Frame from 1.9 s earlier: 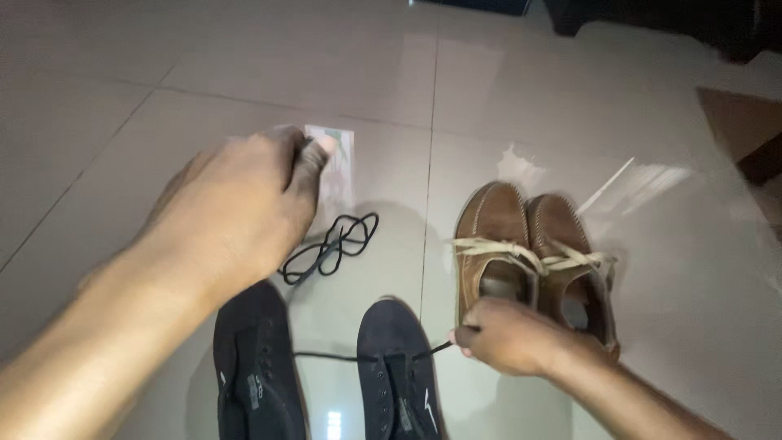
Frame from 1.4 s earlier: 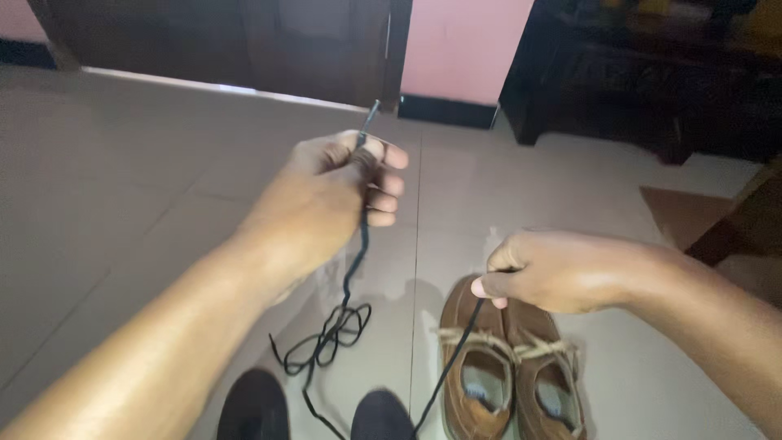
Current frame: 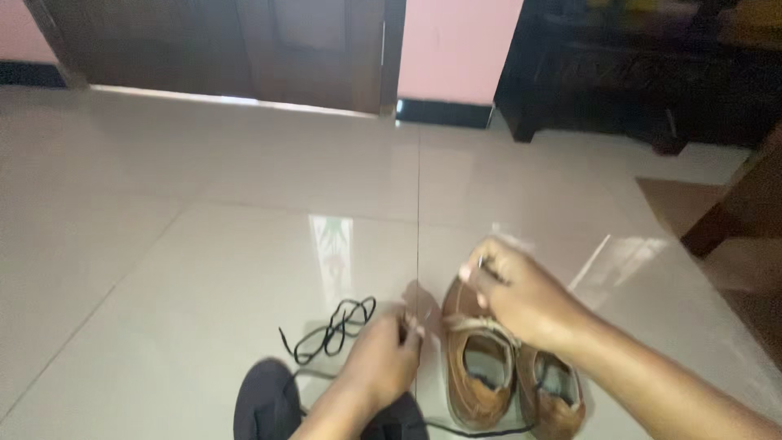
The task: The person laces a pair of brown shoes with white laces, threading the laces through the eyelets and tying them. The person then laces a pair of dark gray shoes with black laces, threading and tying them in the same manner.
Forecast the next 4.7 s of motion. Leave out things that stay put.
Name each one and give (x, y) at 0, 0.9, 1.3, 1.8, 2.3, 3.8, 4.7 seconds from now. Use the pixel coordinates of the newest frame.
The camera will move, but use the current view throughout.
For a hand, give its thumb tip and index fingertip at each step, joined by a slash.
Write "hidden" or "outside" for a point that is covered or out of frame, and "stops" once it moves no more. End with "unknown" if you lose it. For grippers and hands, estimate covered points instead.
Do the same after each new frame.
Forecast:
dark gray sneaker: (401, 423) (398, 438) outside outside outside outside outside
black shoelace: (434, 425) (339, 405) (406, 403) (401, 415) (387, 413) (399, 415) (400, 415)
left hand: (415, 329)/(409, 320) (416, 439)/(403, 392) (394, 419)/(392, 397) (381, 413)/(380, 409) (389, 421)/(388, 422) (393, 422)/(395, 428) (394, 423)/(396, 430)
right hand: (467, 272)/(469, 286) (417, 408)/(426, 426) (425, 393)/(429, 391) (410, 430)/(419, 403) (408, 431)/(431, 405) (426, 435)/(416, 432) (428, 435)/(418, 430)

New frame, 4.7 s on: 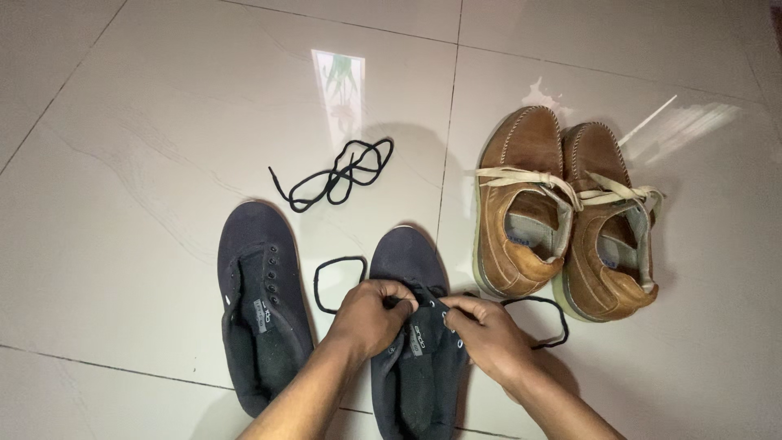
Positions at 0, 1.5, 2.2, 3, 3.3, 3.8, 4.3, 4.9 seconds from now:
dark gray sneaker: (415, 335) (426, 330) (433, 320) (411, 315) (411, 319) (406, 319) (406, 318) (412, 316)
black shoelace: (418, 297) (462, 306) (450, 302) (443, 284) (449, 313) (439, 297) (447, 296) (452, 296)
left hand: (411, 305)/(412, 311) (412, 315)/(405, 287) (442, 337)/(427, 343) (419, 306)/(408, 319) (417, 308)/(408, 321) (415, 304)/(406, 319) (415, 306)/(405, 315) (428, 258)/(420, 288)
right hand: (448, 318)/(435, 311) (514, 355)/(515, 356) (482, 339)/(484, 340) (456, 321)/(460, 325) (525, 389)/(529, 399) (436, 310)/(442, 308) (441, 328)/(442, 330) (460, 252)/(466, 274)

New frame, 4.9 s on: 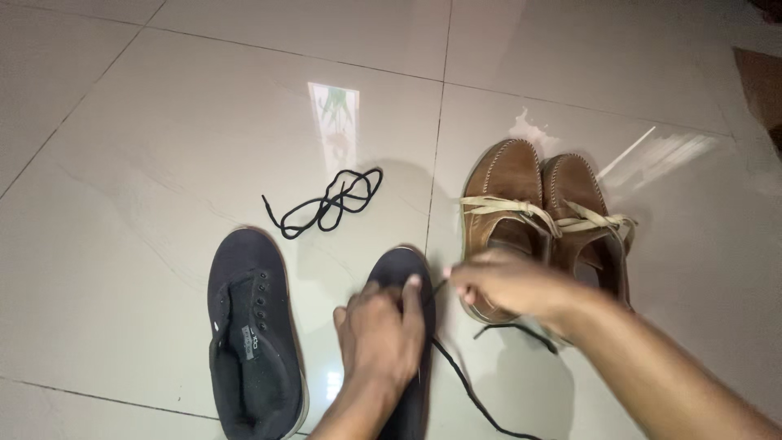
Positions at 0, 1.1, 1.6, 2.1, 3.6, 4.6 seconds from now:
dark gray sneaker: (403, 340) (395, 365) (395, 365) (398, 344) (393, 347) (394, 352)
black shoelace: (440, 320) (450, 352) (451, 361) (432, 336) (397, 317) (404, 322)
left hand: (417, 283)/(410, 312) (464, 291)/(453, 311) (437, 279)/(420, 285) (398, 336)/(376, 318) (358, 338)/(375, 337) (320, 292)/(319, 273)
right hand: (448, 278)/(454, 299) (447, 331)/(422, 279) (435, 306)/(417, 274) (429, 320)/(426, 320) (407, 330)/(410, 329) (449, 312)/(440, 298)

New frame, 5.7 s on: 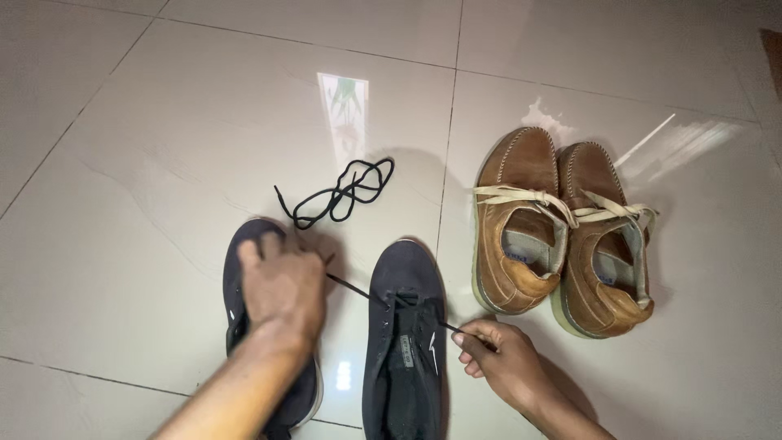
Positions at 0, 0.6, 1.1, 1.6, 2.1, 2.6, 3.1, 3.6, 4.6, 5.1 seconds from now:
black shoelace: (406, 304) (406, 303) (410, 306) (408, 305) (392, 307) (404, 308) (459, 314) (430, 317) (434, 313) (436, 310)
left hand: (303, 291)/(302, 286) (322, 297)/(326, 300) (358, 320)/(369, 319) (348, 293)/(332, 322) (373, 228)/(384, 232) (294, 279)/(304, 293) (448, 284)/(429, 312) (415, 328)/(411, 323) (416, 327)/(418, 328) (417, 323)/(423, 325)
right hand: (459, 339)/(458, 346) (453, 323)/(452, 329) (452, 322)/(451, 330) (460, 313)/(457, 319) (425, 304)/(390, 334) (486, 294)/(499, 321) (456, 286)/(464, 295) (435, 354)/(432, 324) (451, 358)/(438, 335) (442, 327)/(438, 314)

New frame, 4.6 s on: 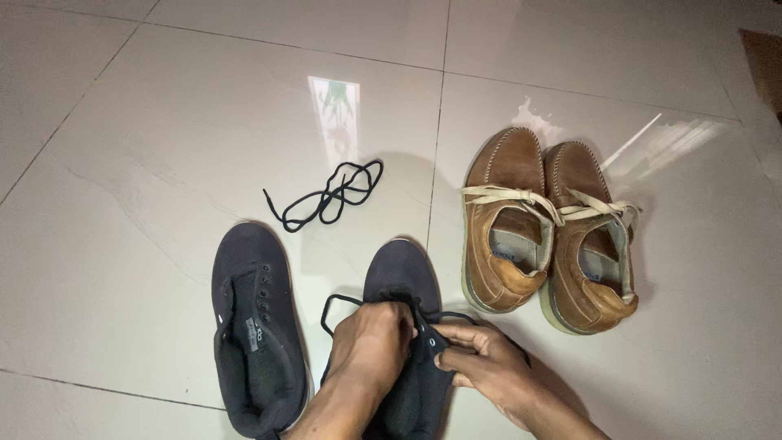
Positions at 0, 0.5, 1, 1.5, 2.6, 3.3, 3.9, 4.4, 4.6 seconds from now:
dark gray sneaker: (409, 341) (408, 340) (404, 339) (396, 330) (392, 331) (382, 325) (377, 327) (369, 353) (369, 353)
black shoelace: (422, 317) (424, 314) (419, 313) (436, 319) (414, 311) (429, 314) (428, 309) (442, 305) (449, 272)
left hand: (404, 332)/(406, 332) (405, 327)/(411, 329) (425, 343)/(410, 347) (408, 331)/(397, 340) (412, 329)/(397, 338) (399, 323)/(389, 335) (398, 319)/(384, 336) (468, 321)/(471, 320) (502, 357)/(486, 327)
right hand: (439, 361)/(427, 338) (430, 330)/(426, 318) (461, 341)/(460, 346) (545, 388)/(547, 395) (433, 342)/(440, 342) (466, 377)/(469, 365) (443, 313)/(444, 297) (470, 286)/(460, 307) (488, 259)/(471, 274)

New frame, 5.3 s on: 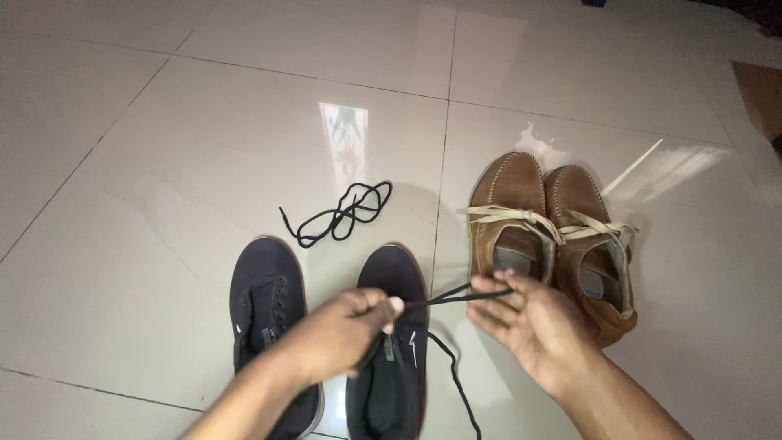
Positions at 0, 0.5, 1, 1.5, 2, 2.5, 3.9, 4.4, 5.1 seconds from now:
black shoelace: (440, 298) (436, 316) (432, 323) (440, 327) (405, 319) (389, 314) (391, 316) (404, 320) (415, 324)
left hand: (401, 303)/(389, 340) (425, 311)/(444, 301) (390, 299)/(374, 313) (417, 287)/(410, 305) (373, 349)/(365, 319) (360, 348)/(373, 332) (362, 323)/(369, 322) (292, 253)/(296, 261) (208, 217)/(218, 214)
right hand: (508, 277)/(493, 282) (401, 296)/(399, 289) (437, 327)/(447, 335) (418, 296)/(410, 286) (408, 320)/(408, 324) (394, 321)/(394, 324) (403, 322)/(400, 318) (463, 376)/(455, 356) (501, 350)/(512, 364)

